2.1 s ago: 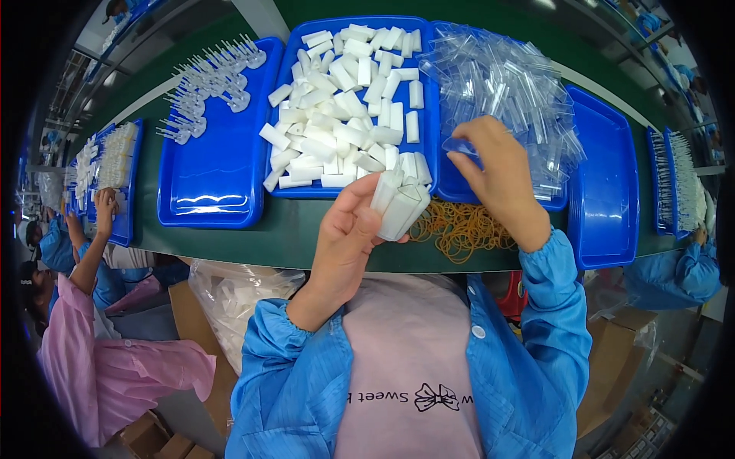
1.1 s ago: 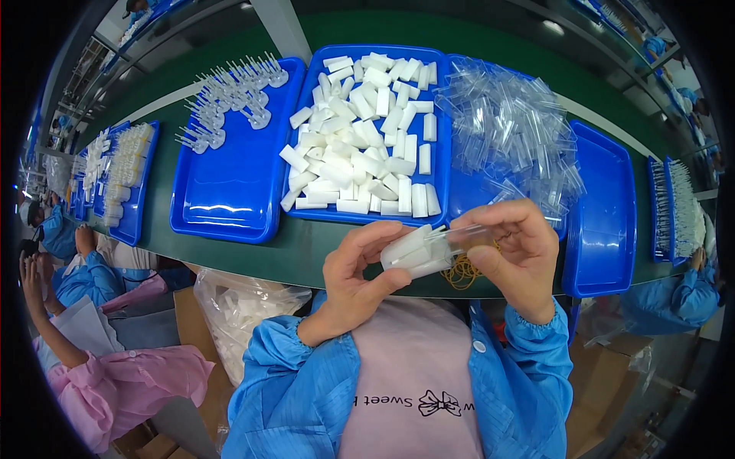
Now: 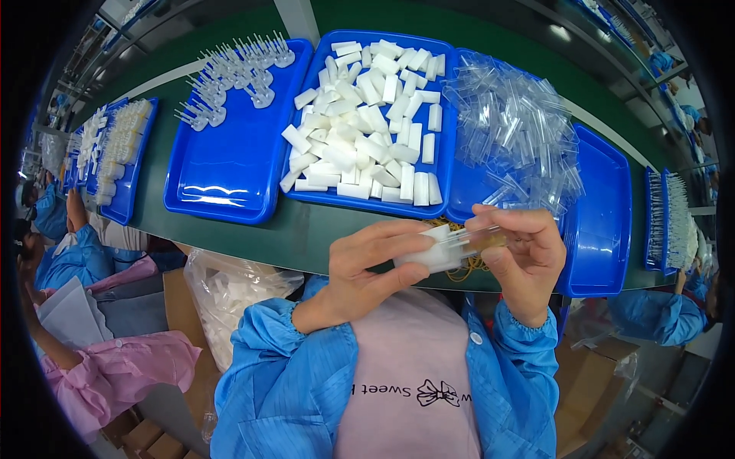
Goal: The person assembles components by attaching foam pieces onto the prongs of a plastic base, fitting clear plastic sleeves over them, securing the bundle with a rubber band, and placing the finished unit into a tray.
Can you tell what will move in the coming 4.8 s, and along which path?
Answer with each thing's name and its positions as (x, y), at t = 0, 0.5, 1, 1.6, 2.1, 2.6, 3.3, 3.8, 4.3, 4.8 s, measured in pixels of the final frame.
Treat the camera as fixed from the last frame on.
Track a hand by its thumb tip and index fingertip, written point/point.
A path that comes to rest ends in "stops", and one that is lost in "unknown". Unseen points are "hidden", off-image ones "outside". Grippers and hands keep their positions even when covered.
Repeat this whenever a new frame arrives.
pronged plastic base with white foam pieces: (428, 250) (426, 252) (422, 244) (443, 243) (435, 239) (430, 231) (416, 230) (417, 225) (421, 235) (420, 237)
clear plastic sleeve: (477, 240) (471, 245) (465, 239) (463, 213) (445, 214) (436, 215) hidden hidden hidden hidden
clear plastic sleeve: hidden hidden hidden hidden hidden hidden hidden (491, 185) (474, 222) (468, 229)
left hand: (424, 275)/(427, 242) (421, 265)/(425, 239) (415, 253)/(418, 231) (430, 235)/(453, 231) (421, 235)/(440, 229) (415, 226)/(437, 220) (402, 224)/(423, 212) (396, 227)/(405, 198) (409, 254)/(416, 222) (409, 253)/(416, 223)
right hand: (481, 257)/(494, 216) (474, 259)/(488, 226) (469, 247)/(477, 217) (446, 278)/(467, 183) (429, 272)/(446, 173) (425, 265)/(436, 190) (477, 207)/(489, 178) (487, 196)/(490, 187) (476, 230)/(473, 220) (460, 238)/(466, 224)

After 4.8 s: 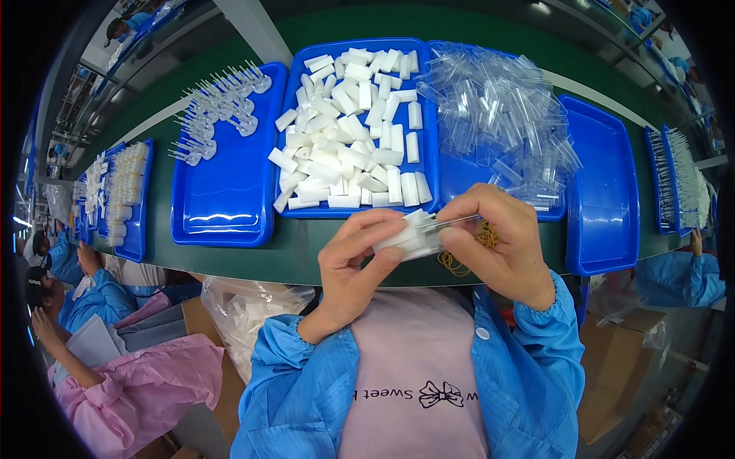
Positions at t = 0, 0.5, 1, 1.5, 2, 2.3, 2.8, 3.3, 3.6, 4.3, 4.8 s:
pronged plastic base with white foam pieces: (409, 236) (414, 241) (413, 240) (423, 244) (418, 239) (415, 238) (415, 242) (412, 237) (411, 236) (418, 237) (416, 242)
clear plastic sleeve: (451, 223) (449, 223) (437, 232) (431, 210) (422, 217) (417, 218) (417, 237) hidden hidden hidden hidden
clear plastic sleeve: hidden hidden hidden hidden hidden hidden hidden hidden hidden (482, 200) (465, 230)
left hand: (400, 254)/(402, 223) (403, 258)/(408, 234) (404, 256)/(408, 226) (408, 238)/(427, 216) (404, 238)/(422, 217) (399, 233)/(417, 213) (405, 245)/(422, 214) (404, 240)/(423, 214) (404, 243)/(421, 213) (417, 261)/(408, 213) (419, 271)/(409, 227)
right hand: (444, 233)/(449, 218) (444, 234)/(447, 217) (437, 238)/(438, 226) (434, 279)/(431, 190) (416, 269)/(413, 191) (417, 262)/(412, 198) (411, 268)/(407, 217) (467, 202)/(465, 164) (492, 193)/(482, 181) (475, 212)/(472, 193) (454, 238)/(459, 222)

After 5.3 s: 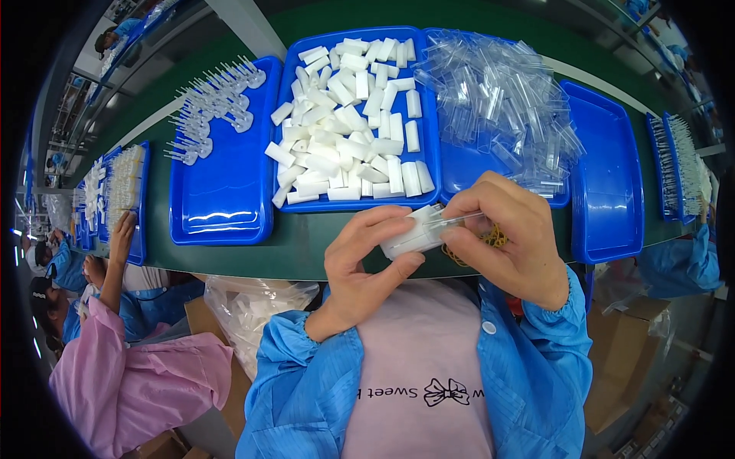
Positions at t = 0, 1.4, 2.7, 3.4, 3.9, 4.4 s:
pronged plastic base with white foam pieces: (413, 233) (414, 234) (417, 236) (409, 243) (415, 255) (417, 271)
clear plastic sleeve: (458, 223) (444, 227) (417, 220) hidden hidden hidden
left hand: (417, 259)/(408, 221) (413, 258)/(410, 221) (405, 232)/(423, 200) (380, 214)/(432, 214) (398, 230)/(439, 213) (418, 239)/(450, 225)
right hand: (447, 236)/(456, 219) (452, 225)/(455, 217) (417, 265)/(400, 217) (449, 234)/(436, 216) (461, 219)/(436, 223) (469, 244)/(441, 252)

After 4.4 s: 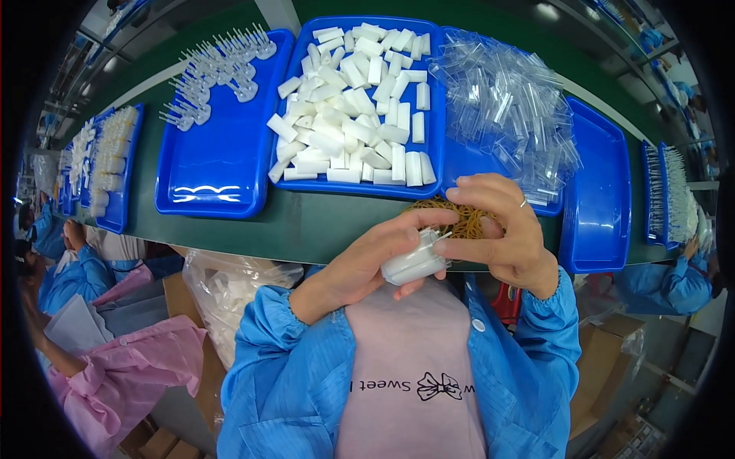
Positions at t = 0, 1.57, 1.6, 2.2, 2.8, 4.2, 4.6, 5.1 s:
pronged plastic base with white foam pieces: (415, 259) (462, 293) (463, 293) (448, 241) (386, 214) (406, 214) (402, 220) (402, 224)
clear plastic sleeve: hidden hidden hidden hidden hidden (462, 172) (455, 186) (449, 198)
left hand: (420, 227)/(450, 218) (481, 275)/(497, 261) (482, 276)/(499, 260) (455, 251)/(463, 206) (404, 234)/(395, 178) (409, 244)/(381, 180) (414, 254)/(384, 201) (414, 255)/(401, 217)
right hand: (469, 238)/(443, 242) (502, 277)/(484, 285) (505, 277)/(486, 285) (516, 172)/(518, 163) (474, 154)/(481, 136) (444, 184)/(464, 125) (431, 203)/(462, 144) (432, 214)/(462, 173)

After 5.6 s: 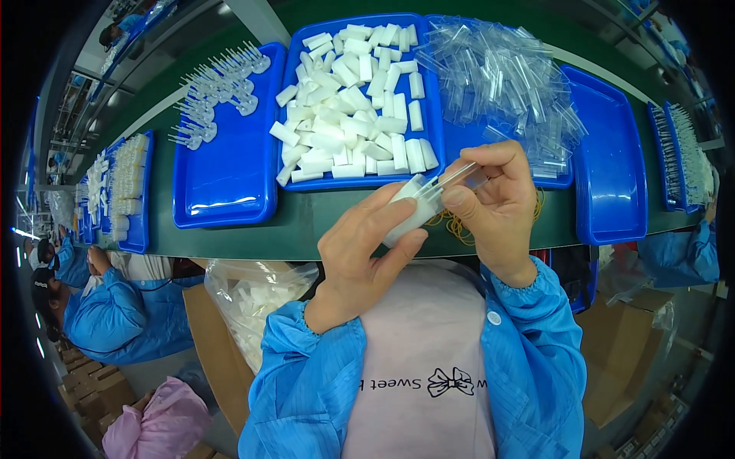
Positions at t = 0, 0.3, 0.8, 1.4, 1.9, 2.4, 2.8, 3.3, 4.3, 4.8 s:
pronged plastic base with white foam pieces: (409, 210) (407, 212) (407, 216) (403, 215) (403, 216) (426, 214) (420, 217) (414, 222) (376, 210) (380, 195)
clear plastic sleeve: (454, 184) (450, 184) (447, 187) (446, 193) (433, 199) (443, 177) (424, 194) (415, 213) hidden hidden
yellow rubber band: hidden hidden hidden hidden hidden hidden hidden hidden (417, 200) (423, 187)
left hand: (420, 235)/(409, 202) (414, 230)/(405, 202) (416, 233)/(407, 205) (408, 236)/(397, 206) (413, 239)/(371, 183) (408, 180)/(447, 191) (384, 177)/(437, 185) (403, 187)/(439, 186) (411, 217)/(399, 195) (418, 197)/(405, 176)
right hand: (439, 197)/(462, 156) (439, 194)/(461, 158) (442, 192)/(458, 159) (460, 194)/(460, 166) (448, 194)/(445, 181) (442, 234)/(440, 140) (415, 246)/(418, 149) (404, 252)/(397, 173) (428, 200)/(437, 201) (436, 186)/(439, 186)

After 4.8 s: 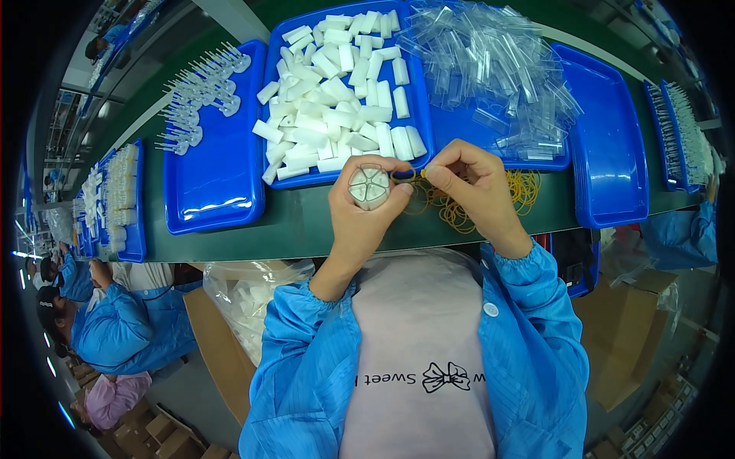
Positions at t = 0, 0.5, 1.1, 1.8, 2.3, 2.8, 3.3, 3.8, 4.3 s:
pronged plastic base with white foam pieces: (369, 187) (378, 190) (349, 180) (375, 187) (383, 191) (401, 197) (365, 175) (403, 208) (391, 215)
yellow rubber band: (413, 176) (417, 180) (413, 181) (428, 192) (437, 194) (439, 193) (417, 222) (438, 205) (434, 239)
left hand: (409, 187)/(393, 166) (413, 189)/(397, 170) (397, 184)/(372, 148) (410, 190)/(398, 148) (432, 202)/(410, 143) (428, 199)/(418, 141) (397, 178)/(386, 117) (432, 213)/(434, 151) (408, 224)/(434, 165)
right hand: (427, 174)/(430, 174) (423, 181)/(423, 181) (430, 178)/(430, 179) (459, 177)/(456, 184) (449, 187)/(448, 191) (447, 190)/(451, 193) (429, 221)/(432, 221) (451, 205)/(455, 201) (447, 257)/(456, 259)

